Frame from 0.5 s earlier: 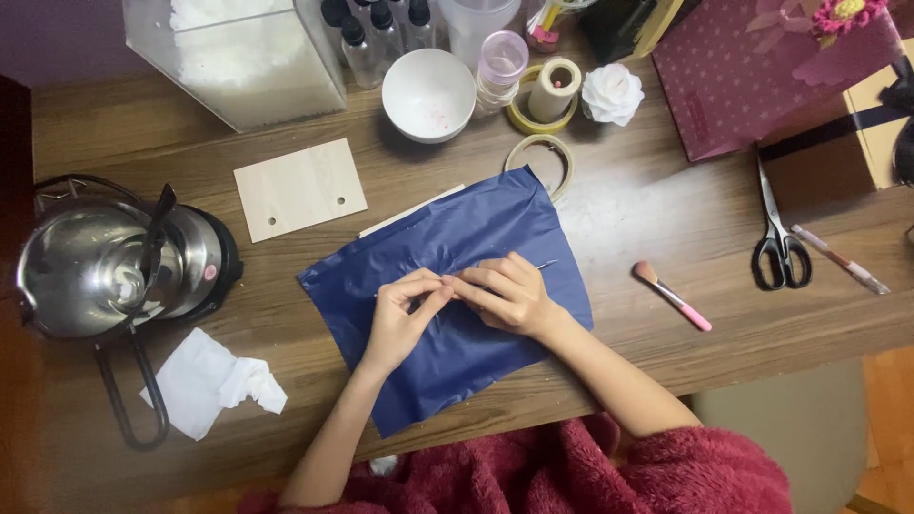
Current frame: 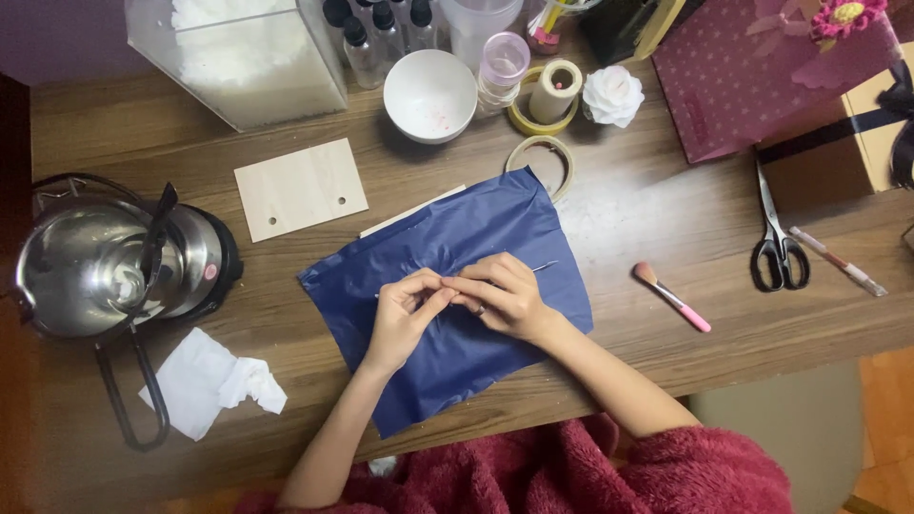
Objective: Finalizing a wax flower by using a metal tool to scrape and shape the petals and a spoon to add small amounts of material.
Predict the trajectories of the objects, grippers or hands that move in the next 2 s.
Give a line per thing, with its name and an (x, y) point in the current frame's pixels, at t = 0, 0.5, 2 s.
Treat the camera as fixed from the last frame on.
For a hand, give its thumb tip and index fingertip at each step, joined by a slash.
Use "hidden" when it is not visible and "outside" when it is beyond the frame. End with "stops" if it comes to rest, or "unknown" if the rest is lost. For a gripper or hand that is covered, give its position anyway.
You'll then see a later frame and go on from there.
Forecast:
small pink wax flower: (447, 290) (446, 284) (462, 315)
left hand: (457, 287)/(459, 299) (453, 282)/(459, 293) (471, 310)/(467, 321)
right hand: (454, 292)/(448, 282) (457, 286)/(452, 278) (458, 317)/(449, 306)

